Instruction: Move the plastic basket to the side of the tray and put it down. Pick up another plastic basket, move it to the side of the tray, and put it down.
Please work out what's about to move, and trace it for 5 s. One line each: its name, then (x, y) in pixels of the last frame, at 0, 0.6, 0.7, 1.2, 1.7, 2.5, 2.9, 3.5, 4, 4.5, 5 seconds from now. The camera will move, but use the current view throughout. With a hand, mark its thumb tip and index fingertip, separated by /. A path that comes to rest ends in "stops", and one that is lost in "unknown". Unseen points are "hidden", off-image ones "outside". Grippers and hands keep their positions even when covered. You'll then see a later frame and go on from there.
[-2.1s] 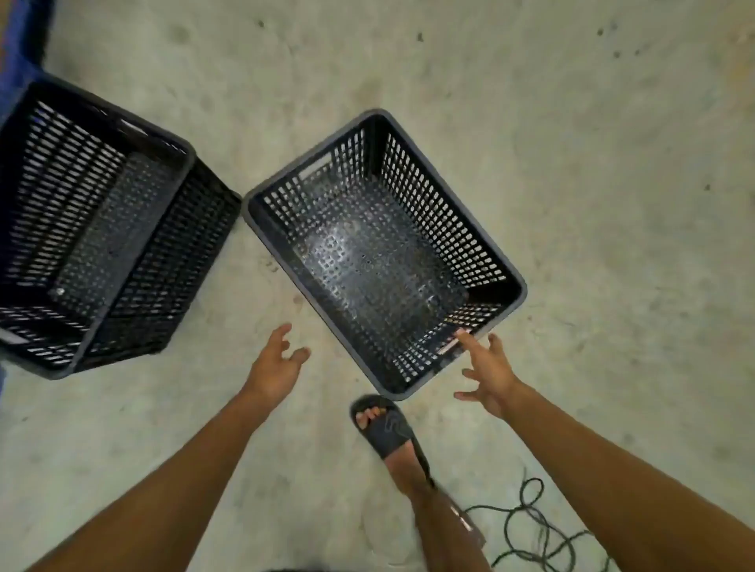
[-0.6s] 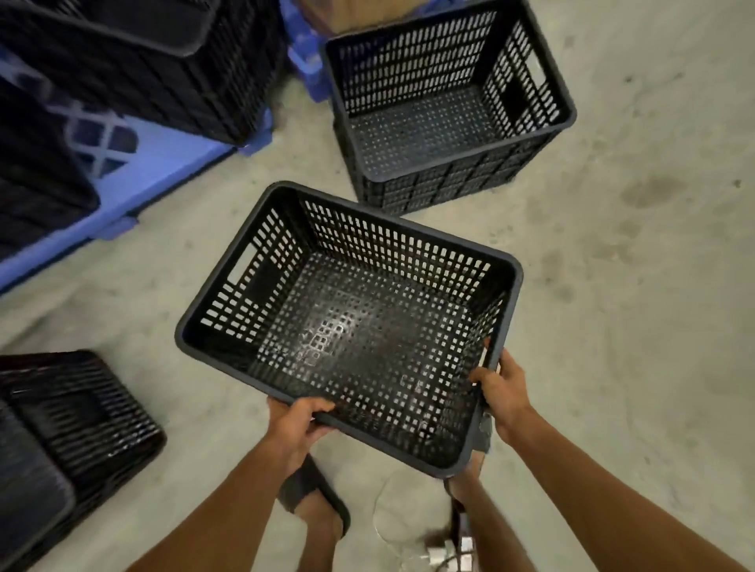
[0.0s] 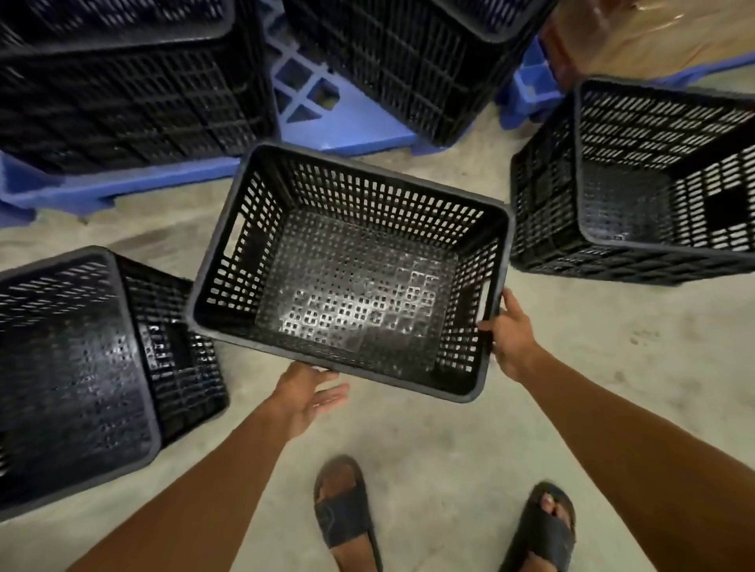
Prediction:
black plastic basket: (356, 277) (357, 277) (352, 282) (345, 284) (352, 288) (325, 299) stops
black plastic basket: (637, 189) (637, 189) (637, 189) (637, 189) (637, 189) (637, 189) (637, 189) (618, 206) (707, 194) (654, 221) (384, 263)
left hand: (325, 376)/(336, 366) (292, 347)/(277, 342) (294, 358)/(280, 354) (313, 380)/(309, 383) (331, 393)/(324, 394) (477, 331)/(468, 329) (609, 241)/(589, 230) (581, 223)/(576, 205) (691, 173)/(679, 146) (602, 272)/(558, 229) (150, 441)/(108, 404)
right hand: (478, 330)/(484, 289) (466, 333)/(484, 313) (465, 326)/(483, 306) (477, 303)/(485, 274) (489, 300)/(491, 281) (613, 284)/(596, 269) outside/(749, 234) outside outside outside (687, 354)/(710, 308)

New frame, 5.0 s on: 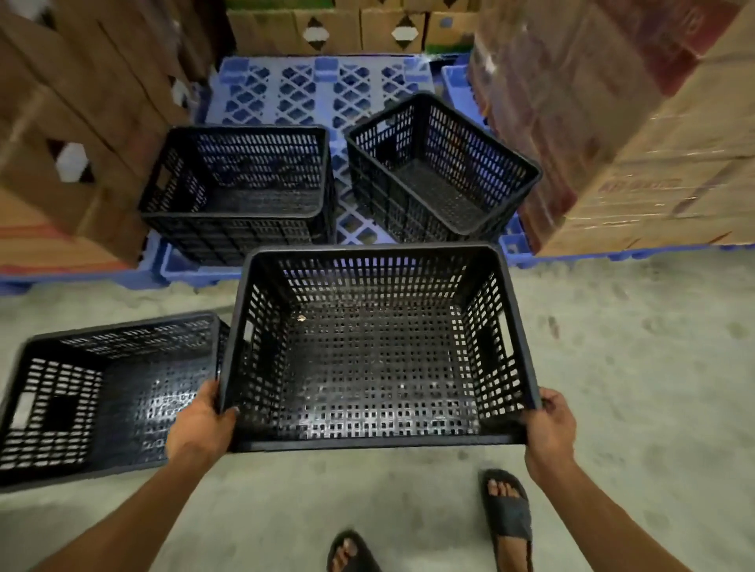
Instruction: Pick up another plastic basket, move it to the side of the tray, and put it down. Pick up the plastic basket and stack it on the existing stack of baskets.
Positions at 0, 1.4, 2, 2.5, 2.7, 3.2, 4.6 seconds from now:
black plastic basket: (377, 350) (360, 354) (377, 340) stops
black plastic basket: (118, 395) (118, 395) (118, 395) (118, 395) (118, 395) (147, 400) outside
left hand: (236, 410)/(222, 390) (212, 425)/(200, 408) (163, 425)/(155, 419) (8, 541)/(21, 546) outside/(8, 544) (22, 476)/outside outside
right hand: (519, 424)/(525, 398) (486, 412)/(494, 383) (327, 397)/(328, 357) (113, 452)/(124, 431) (96, 456)/(107, 433) (178, 409)/(216, 372) outside

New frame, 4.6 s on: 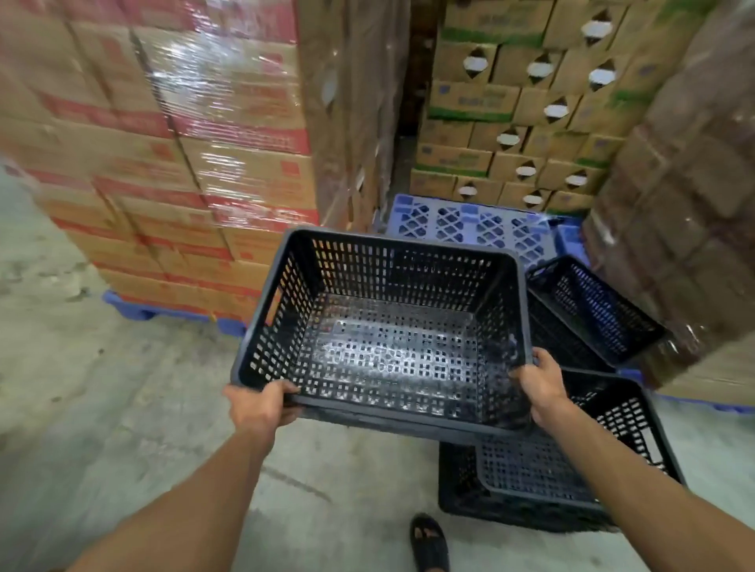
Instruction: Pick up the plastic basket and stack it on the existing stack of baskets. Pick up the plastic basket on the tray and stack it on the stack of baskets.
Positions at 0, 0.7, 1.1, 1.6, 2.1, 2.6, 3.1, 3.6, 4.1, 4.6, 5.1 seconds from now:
black plastic basket: (389, 336) (565, 401) (575, 406) (568, 411) (557, 408) (546, 413) (544, 415) (563, 441) stops
left hand: (292, 389)/(257, 385) (509, 425)/(485, 420) (562, 456)/(551, 453) (609, 480)/(588, 463) (592, 478)/(559, 454) (571, 441)/(513, 377) (572, 443)/(511, 380) (497, 375)/(461, 347) (394, 290)/(377, 290) (402, 257)/(390, 262) (399, 279)/(390, 279)
right hand: (515, 373)/(515, 356) outside outside (713, 517)/(668, 482) (697, 502)/(666, 474) (729, 446)/(748, 406) (730, 438)/(740, 405) (632, 378)/(628, 368) (493, 290)/(499, 285) (474, 259)/(479, 261) (476, 298)/(490, 298)

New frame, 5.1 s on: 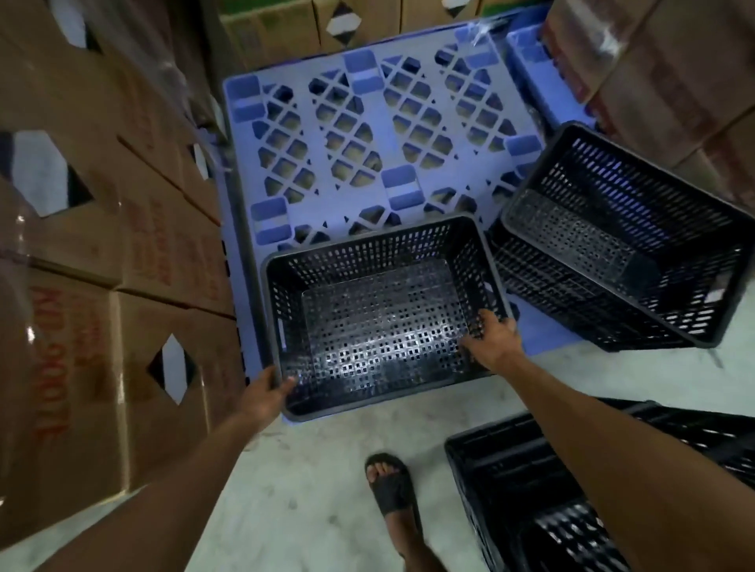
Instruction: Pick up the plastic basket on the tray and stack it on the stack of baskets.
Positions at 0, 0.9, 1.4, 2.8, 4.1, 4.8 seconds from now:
black plastic basket: (383, 318) (368, 309) (386, 301) outside outside outside
left hand: (296, 376)/(279, 367) (211, 366)/(197, 361) outside unknown
right hand: (459, 338)/(482, 313) (530, 323)/(523, 322) outside unknown

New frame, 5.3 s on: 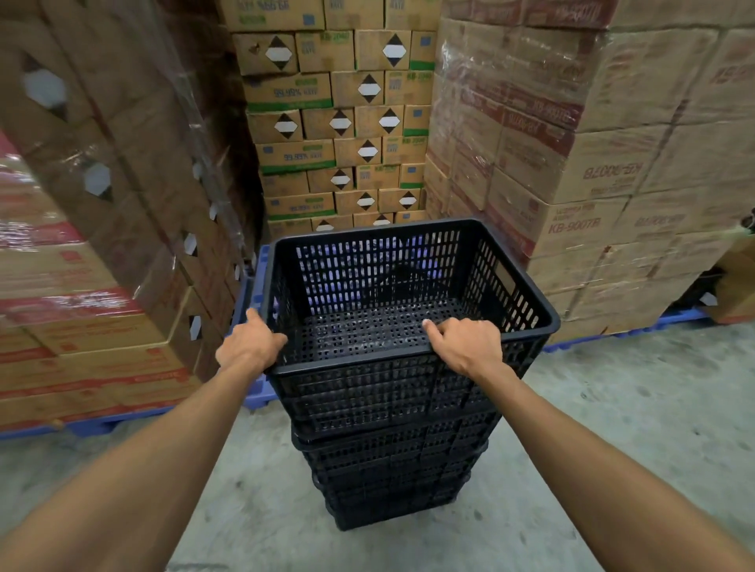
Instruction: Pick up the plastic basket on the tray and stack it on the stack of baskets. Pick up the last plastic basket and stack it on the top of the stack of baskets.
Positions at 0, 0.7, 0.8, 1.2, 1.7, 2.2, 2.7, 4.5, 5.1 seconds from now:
black plastic basket: (401, 324) (371, 316) stops
black plastic basket: (401, 283) (401, 283) (401, 283) (401, 283) (401, 283) (401, 283) (401, 283) (474, 114) (520, 25)
left hand: (282, 334)/(250, 314) (383, 302)/(369, 288) (429, 290)/(419, 279) (538, 238)/(530, 230) (529, 232)/(525, 231) (489, 266)/(484, 265) (455, 314)/(443, 317) (457, 140)/(429, 146) (520, 48)/(488, 18)
right hand: (427, 320)/(443, 343) (480, 295)/(478, 311) (504, 286)/(497, 297) (591, 258)/(584, 260) (584, 232)/(582, 239) (537, 241)/(543, 244) (478, 285)/(481, 294) (516, 135)/(514, 133) (574, 40)/(581, 37)

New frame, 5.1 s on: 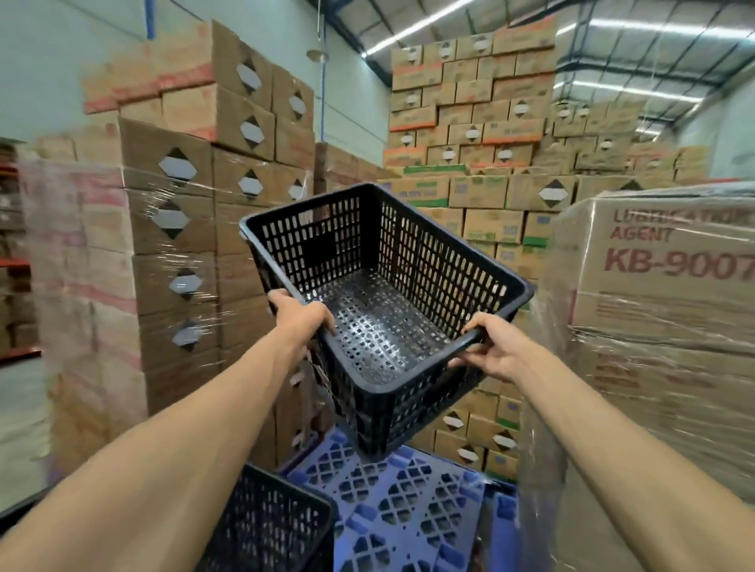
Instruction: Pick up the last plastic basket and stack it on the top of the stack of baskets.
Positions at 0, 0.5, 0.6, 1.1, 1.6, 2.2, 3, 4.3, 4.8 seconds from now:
black plastic basket: (380, 307) (228, 396) (204, 421) (116, 501) (44, 534) (2, 524) outside outside outside
left hand: (334, 330)/(301, 300) (181, 346)/(132, 328) (153, 365)/(103, 347) (49, 452)/outside outside outside/(14, 458) outside outside outside
right hand: (462, 333)/(472, 331) (352, 350)/(360, 356) (331, 366)/(341, 374) (280, 404)/(313, 421) (58, 485)/(108, 471) (84, 466)/(147, 473) outside/(41, 484) outside/(25, 518) outside/(1, 510)

